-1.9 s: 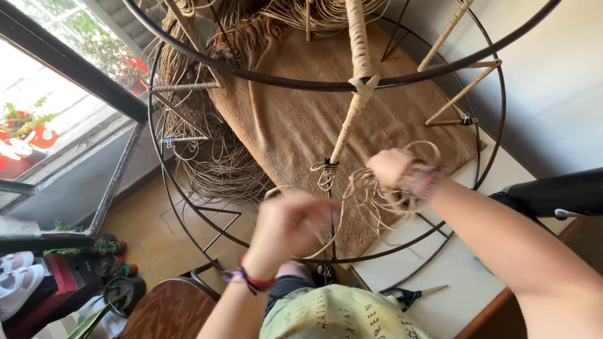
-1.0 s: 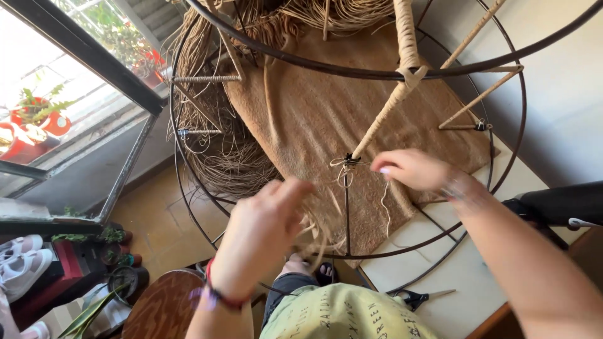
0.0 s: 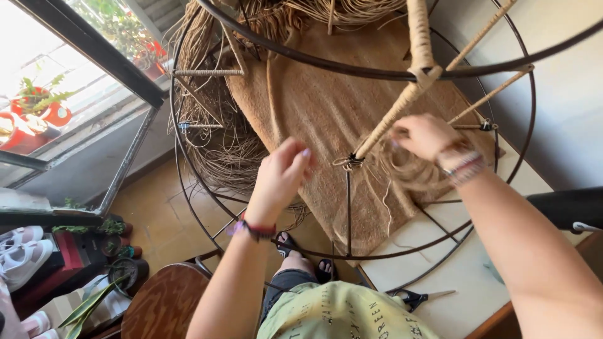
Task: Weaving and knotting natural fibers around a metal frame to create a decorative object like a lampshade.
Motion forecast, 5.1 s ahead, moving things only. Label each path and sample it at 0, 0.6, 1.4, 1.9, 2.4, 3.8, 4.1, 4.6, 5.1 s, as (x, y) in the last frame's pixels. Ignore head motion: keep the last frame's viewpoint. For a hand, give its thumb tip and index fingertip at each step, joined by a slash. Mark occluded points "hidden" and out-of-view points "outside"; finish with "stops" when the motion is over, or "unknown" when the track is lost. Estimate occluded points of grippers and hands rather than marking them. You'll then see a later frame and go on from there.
small bundle of tan fiber cord: (410, 165) (299, 167) (431, 216) (394, 143) (285, 117) (372, 118) (330, 120) (311, 231) (466, 242)
left hand: (306, 151)/(314, 157) (295, 176)/(294, 153) (449, 239)/(435, 199) (307, 144)/(312, 135) (298, 119)/(282, 98) (357, 141)/(326, 80) (346, 143)/(329, 75) (284, 242)/(314, 218) (461, 272)/(468, 212)
right hand: (396, 142)/(394, 138) (362, 122)/(346, 110) (424, 249)/(427, 178) (381, 116)/(374, 121) (287, 119)/(267, 96) (363, 104)/(369, 107) (323, 101)/(315, 98) (402, 171)/(389, 160) (461, 232)/(447, 222)

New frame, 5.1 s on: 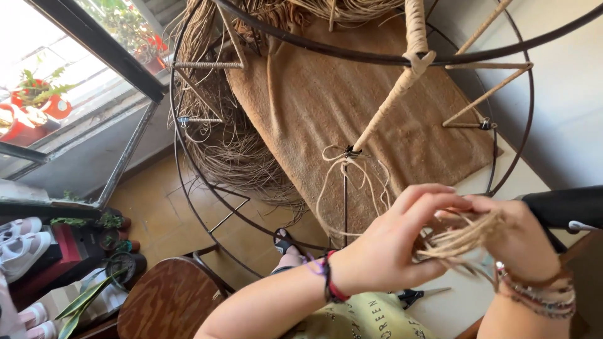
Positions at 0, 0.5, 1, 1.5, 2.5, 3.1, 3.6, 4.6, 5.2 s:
small bundle of tan fiber cord: (459, 235) (372, 123) (243, 136) (397, 289) (324, 110) (270, 228) (459, 285) (334, 106) (256, 171)
left hand: (452, 262)/(460, 203) (357, 130)/(332, 84) (249, 136)/(254, 126) (383, 263)/(402, 264) (338, 121)/(310, 64) (258, 210)/(285, 201) (425, 273)/(474, 242) (337, 131)/(304, 64) (279, 165)/(260, 161)
right hand: (455, 227)/(441, 217) (395, 101)/(403, 88) (365, 126)/(358, 96) (392, 320)/(378, 260) (312, 111)/(312, 101) (396, 191)/(378, 168) (257, 292)/(274, 262) (325, 106)/(327, 96) (363, 138)/(354, 121)

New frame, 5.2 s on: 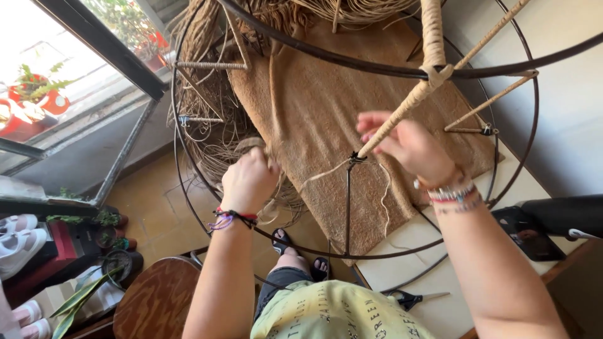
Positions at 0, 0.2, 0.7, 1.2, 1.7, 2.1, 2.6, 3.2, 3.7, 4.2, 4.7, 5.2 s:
small bundle of tan fiber cord: (259, 169) (290, 208) (297, 221) (288, 198) (308, 219) (269, 203) (338, 224) (304, 190) (281, 175) (300, 194) (286, 184) (318, 219)
black binder clip: (357, 157) (357, 157) (380, 147) (374, 143) stops
left hand: (282, 165)/(263, 160) (300, 175)/(285, 154) (342, 171)/(341, 169) (330, 212)/(326, 214) (323, 218)/(301, 224) (293, 222)/(270, 231) (355, 190)/(351, 188) (356, 197)/(358, 193) (272, 152)/(268, 163) (356, 194)/(355, 191) (290, 181)/(293, 162) (363, 164)/(367, 154)
right hand: (368, 140)/(359, 122) (366, 172)/(364, 145) (384, 155)/(390, 139) (362, 202)/(351, 191) (364, 175)/(348, 172) (366, 171)/(348, 170) (362, 188)/(356, 198) (359, 202)/(351, 189) (365, 190)/(366, 198) (363, 192)/(362, 189) (368, 188)/(379, 202) (400, 178)/(390, 176)

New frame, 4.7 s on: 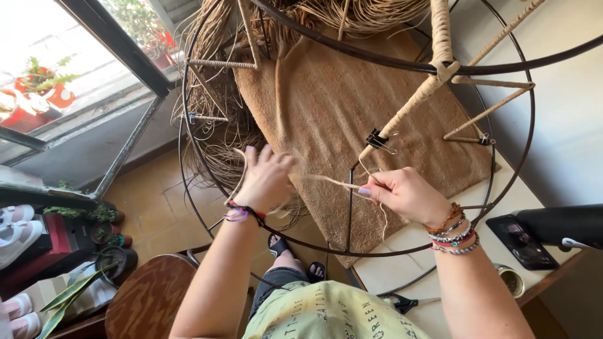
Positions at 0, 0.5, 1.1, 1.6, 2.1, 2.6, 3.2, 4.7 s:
small bundle of tan fiber cord: (287, 184) (318, 217) (329, 192) (325, 195) (308, 220) (346, 161) (320, 201) (338, 174)
left hand: (291, 181)/(294, 163) (363, 165)/(368, 155) (345, 182)/(332, 184) (339, 197)/(325, 199) (245, 92)/(236, 75) (279, 139)/(275, 133) (345, 181)/(357, 173) (316, 150)/(317, 118)
right hand: (367, 189)/(377, 202) (398, 180)/(389, 178) (386, 147)/(380, 142) (359, 169)/(344, 166) (361, 172)/(348, 171) (365, 170)/(350, 170) (360, 168)/(346, 167) (360, 171)/(346, 172)

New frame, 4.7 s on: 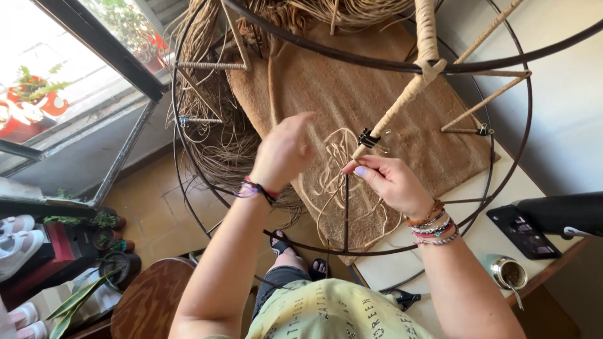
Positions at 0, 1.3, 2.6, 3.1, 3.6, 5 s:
small bundle of tan fiber cord: (336, 174) (332, 171) (334, 187) (333, 180) (323, 179) (334, 201)
left hand: (313, 150)/(313, 118) (352, 232)/(342, 234) (359, 164)/(364, 152) (380, 253)/(359, 259) (333, 222)/(335, 225) (343, 176)/(338, 176)
right hand: (359, 170)/(344, 172) (361, 180)/(345, 171) (357, 145)/(356, 139) (364, 189)/(349, 178) (360, 177)/(353, 169) (348, 138)/(346, 134)

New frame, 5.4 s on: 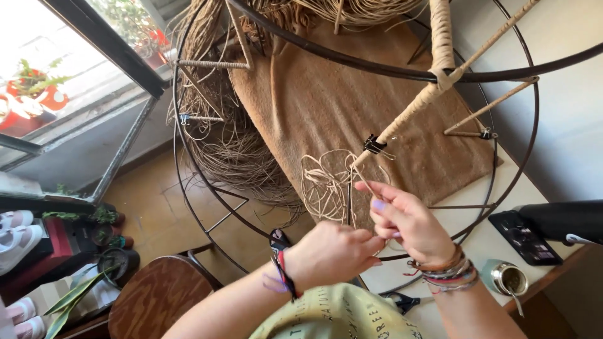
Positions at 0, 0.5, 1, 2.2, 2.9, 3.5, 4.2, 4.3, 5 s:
small bundle of tan fiber cord: (329, 184) (337, 206) (341, 201) (328, 218) (343, 210) (341, 214) (340, 213) (337, 207) (329, 221)
black binder clip: (374, 145) (374, 145) (374, 145) (374, 145) (374, 145) (389, 153) (356, 164) stops
left hand: (378, 256)/(368, 248) (360, 174)/(365, 152) (355, 175)/(345, 171) (355, 175)/(366, 152) (346, 176)/(336, 176) (351, 184)/(338, 188) (337, 186)/(340, 162) (324, 211)/(337, 164) (376, 263)/(374, 252)
right hand: (375, 204)/(359, 187) (389, 174)/(387, 177) (356, 143)/(356, 134) (383, 175)/(380, 176) (368, 137)/(363, 128) (392, 162)/(396, 151) (375, 173)/(377, 151) (383, 181)/(387, 152) (355, 276)/(357, 205)

